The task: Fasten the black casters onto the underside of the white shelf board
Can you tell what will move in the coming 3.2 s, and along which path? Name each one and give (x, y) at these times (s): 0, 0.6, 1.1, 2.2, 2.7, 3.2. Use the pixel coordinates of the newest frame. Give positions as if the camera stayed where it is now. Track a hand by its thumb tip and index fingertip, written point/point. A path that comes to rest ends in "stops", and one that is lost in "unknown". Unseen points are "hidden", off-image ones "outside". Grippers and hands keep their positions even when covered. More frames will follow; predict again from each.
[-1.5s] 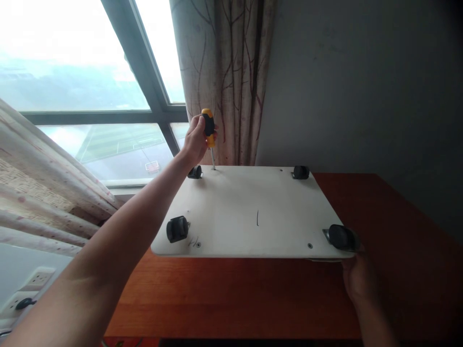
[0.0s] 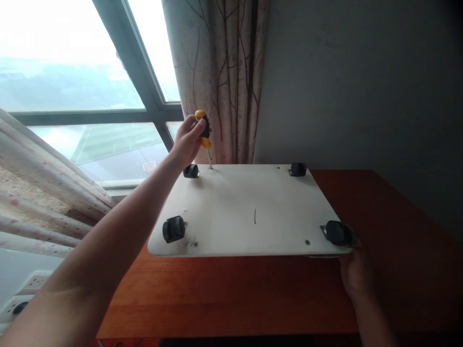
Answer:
yellow and black screwdriver: (205, 136) (206, 136) (202, 136) (203, 135) (200, 136) (219, 155)
left hand: (204, 121)/(204, 123) (206, 122)/(205, 121) (198, 120)/(204, 121) (200, 120)/(204, 122) (196, 122)/(199, 123) (228, 166)/(231, 146)
right hand: (347, 238)/(338, 239) (350, 238)/(341, 240) (350, 238)/(339, 239) (348, 238)/(340, 239) (350, 238)/(338, 238) (369, 247)/(353, 242)

